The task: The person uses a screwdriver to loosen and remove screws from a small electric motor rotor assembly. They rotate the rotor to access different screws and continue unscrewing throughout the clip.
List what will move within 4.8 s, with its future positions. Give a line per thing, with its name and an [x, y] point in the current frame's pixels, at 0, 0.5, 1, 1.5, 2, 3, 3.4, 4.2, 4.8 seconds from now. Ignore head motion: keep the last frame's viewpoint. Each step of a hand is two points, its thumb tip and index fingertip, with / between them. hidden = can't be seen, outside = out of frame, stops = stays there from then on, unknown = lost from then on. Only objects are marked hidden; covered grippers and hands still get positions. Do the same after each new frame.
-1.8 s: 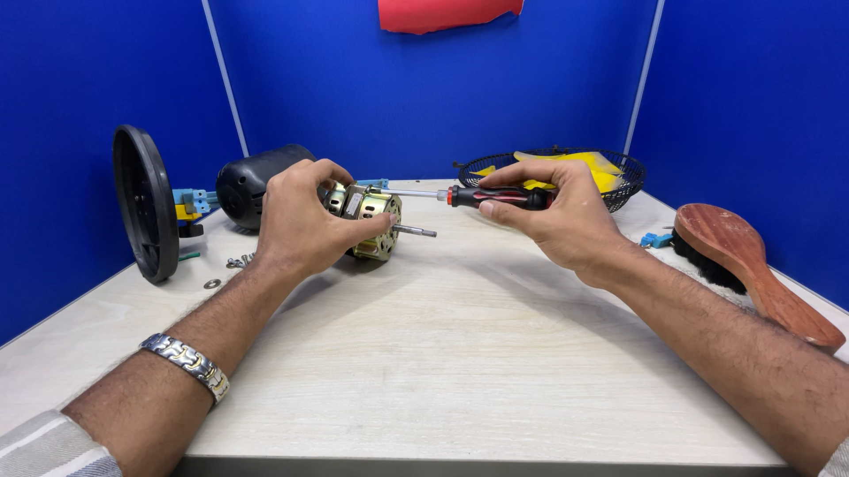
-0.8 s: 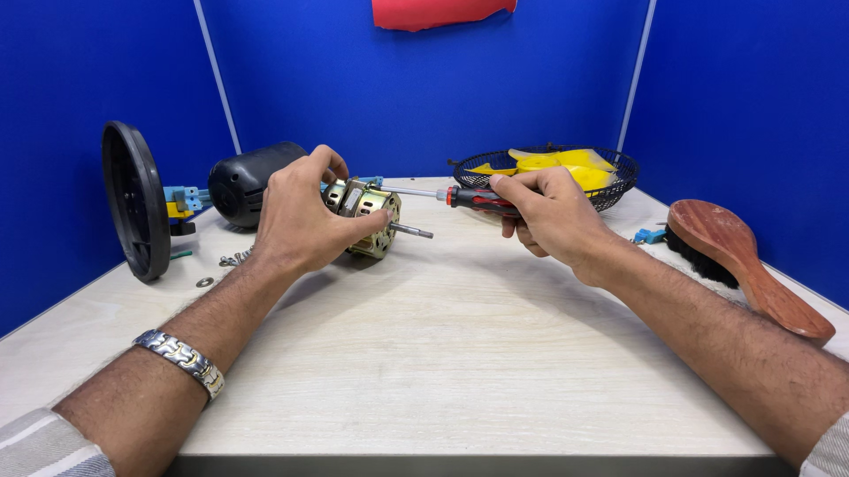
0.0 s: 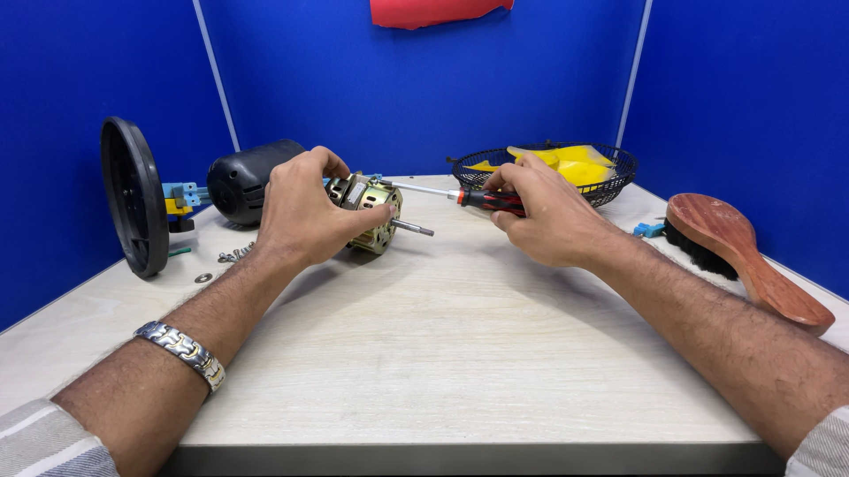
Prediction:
small metal electric motor: [365, 212] [363, 211] [363, 212] [364, 212] [365, 212] [388, 220] [407, 228] stops
red and black screwdriver: [475, 199] [463, 200] [459, 206] [459, 207] [460, 210] [458, 190] [469, 187] [460, 197] [461, 200]
left hand: [384, 208]/[342, 182] [383, 209]/[350, 179] [384, 210]/[350, 184] [387, 208]/[353, 174] [389, 209]/[354, 170] [417, 217]/[374, 189] [411, 196]/[401, 182] [408, 205]/[395, 191] [403, 209]/[400, 183]
right hand: [498, 220]/[497, 197] [476, 226]/[476, 211] [471, 230]/[471, 212] [470, 231]/[470, 213] [469, 232]/[469, 214] [435, 205]/[423, 203] [443, 207]/[429, 202] [430, 230]/[427, 205] [431, 242]/[431, 202]

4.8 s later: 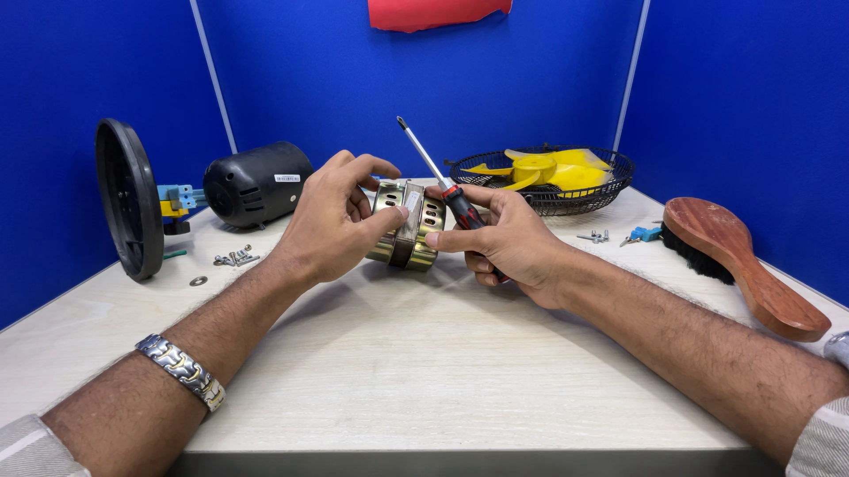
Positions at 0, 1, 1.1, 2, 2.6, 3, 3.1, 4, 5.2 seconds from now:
red and black screwdriver: [456, 201] [457, 203] [457, 203] [457, 204] [456, 204] [457, 205] [455, 205] [450, 212] [439, 222]
left hand: [399, 210]/[396, 184] [397, 212]/[398, 186] [401, 213]/[399, 185] [403, 211]/[400, 186] [403, 210]/[399, 185] [401, 209]/[399, 184] [400, 210]/[399, 183] [390, 184]/[394, 186] [377, 179]/[372, 187]
right hand: [427, 244]/[427, 203] [427, 251]/[428, 203] [426, 251]/[427, 203] [428, 250]/[429, 201] [429, 249]/[431, 200] [430, 251]/[437, 196] [430, 250]/[437, 194] [427, 255]/[428, 190] [421, 262]/[420, 191]

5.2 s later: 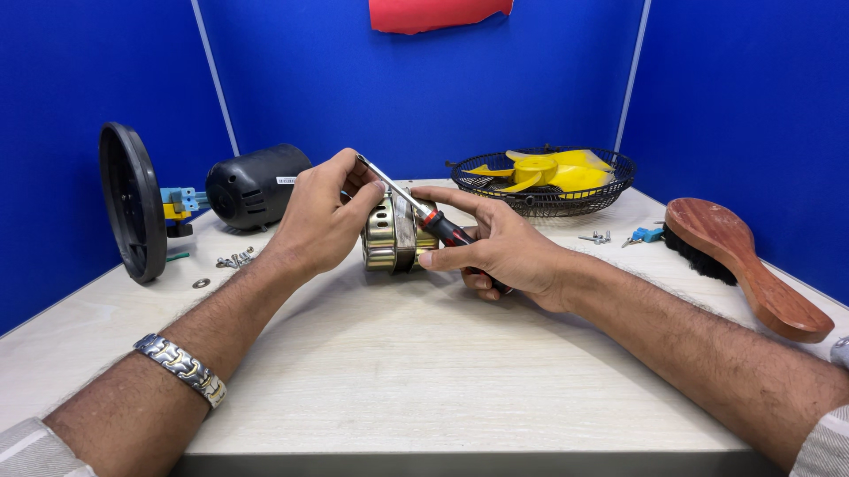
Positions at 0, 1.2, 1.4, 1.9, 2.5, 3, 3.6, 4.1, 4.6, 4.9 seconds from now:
red and black screwdriver: [439, 225] [438, 227] [436, 227] [442, 214] [452, 206] [480, 192] [514, 175] [580, 208] [515, 180] [481, 180]
left hand: [377, 182]/[372, 190] [374, 191]/[373, 197] [374, 187]/[374, 194] [362, 189]/[373, 195] [382, 178]/[386, 182] [426, 205]/[425, 201] [415, 214]/[407, 199] [422, 220]/[377, 211] [419, 215]/[392, 205] [418, 214]/[392, 203]
right hand: [422, 265]/[420, 194] [420, 266]/[419, 193] [416, 264]/[421, 193] [422, 253]/[425, 191] [428, 230]/[431, 218] [438, 201]/[452, 225] [479, 202]/[498, 210] [572, 246]/[600, 220] [479, 207]/[496, 215] [439, 203]/[447, 205]

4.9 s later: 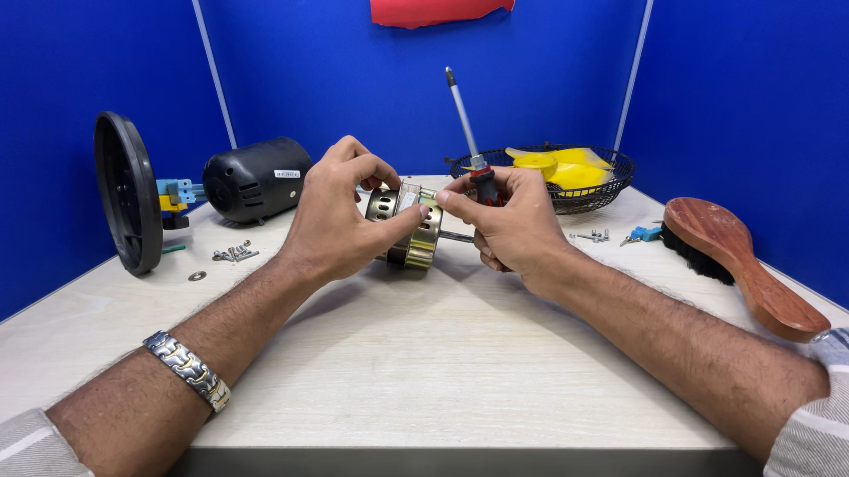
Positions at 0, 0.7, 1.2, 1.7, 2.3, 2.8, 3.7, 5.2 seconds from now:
small metal electric motor: [403, 228] [405, 226] [407, 227] [406, 220] [406, 222] [401, 216] [379, 221] [387, 214]
red and black screwdriver: [482, 175] [488, 176] [582, 194] [534, 176] [484, 211] [474, 194] [484, 190] [491, 197]
long metal screw: [430, 193] [445, 195] [576, 234] hidden hidden hidden hidden hidden
left hand: [418, 208]/[392, 197] [430, 227]/[398, 193] [418, 192]/[389, 184] [390, 188]/[384, 188] [394, 207]/[377, 197] [371, 177]/[385, 219] [356, 193]/[360, 198] [372, 199]/[355, 175]
right hand: [440, 197]/[447, 200] [453, 193]/[459, 200] [593, 225]/[600, 212] [500, 213]/[517, 218] [464, 239]/[478, 237] [449, 212]/[467, 223] [453, 200]/[477, 225] [481, 205]/[489, 202]

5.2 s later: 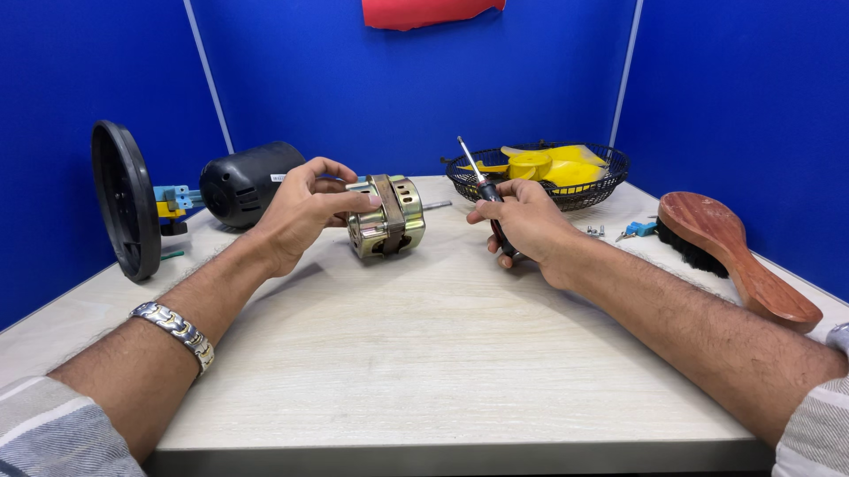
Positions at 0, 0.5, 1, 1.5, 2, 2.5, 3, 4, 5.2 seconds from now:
small metal electric motor: [386, 216] [379, 216] [376, 215] [374, 210] [369, 207] [364, 210] stops
red and black screwdriver: [490, 197] [463, 202] [454, 214] [452, 221] [447, 225] [446, 227] [450, 217] [443, 218] [455, 210]
left hand: [372, 201]/[355, 178] [354, 174]/[358, 193] [401, 234]/[362, 185] [396, 233]/[354, 191] [380, 225]/[353, 185] [378, 224]/[353, 185] [377, 220]/[347, 180] stops
right hand: [480, 206]/[487, 203] [463, 210]/[466, 207] [454, 223]/[458, 223] [452, 229]/[458, 233] [450, 220]/[444, 248] [443, 235]/[449, 233] [459, 209]/[452, 236] [447, 232]/[458, 240] [469, 187]/[471, 229]

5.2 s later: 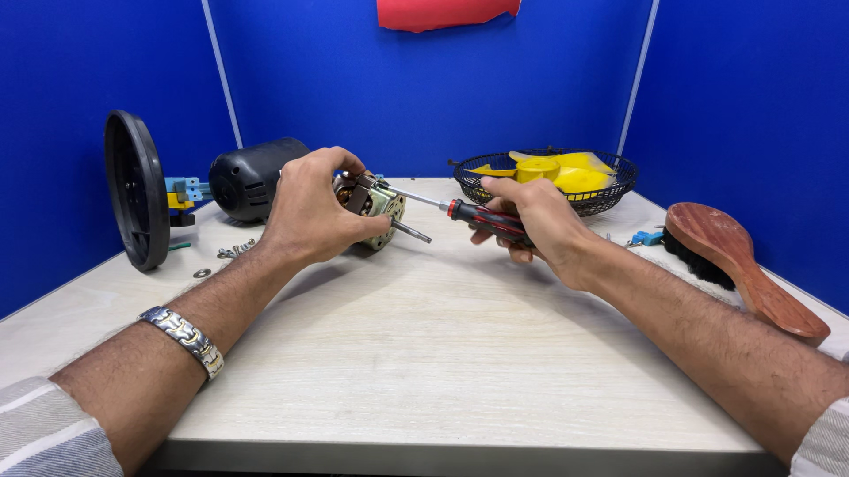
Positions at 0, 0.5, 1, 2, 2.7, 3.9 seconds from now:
red and black screwdriver: [464, 211] [466, 202] [467, 187] [467, 181] [474, 194] [480, 192]
left hand: [379, 217]/[359, 177] [386, 216]/[360, 180] [391, 218]/[354, 183] [363, 197]/[355, 175] stops
right hand: [480, 188]/[480, 231] [468, 212]/[478, 203] [493, 179]/[494, 170] [495, 188]/[492, 164] [498, 206]/[494, 191] [499, 191]/[492, 187]

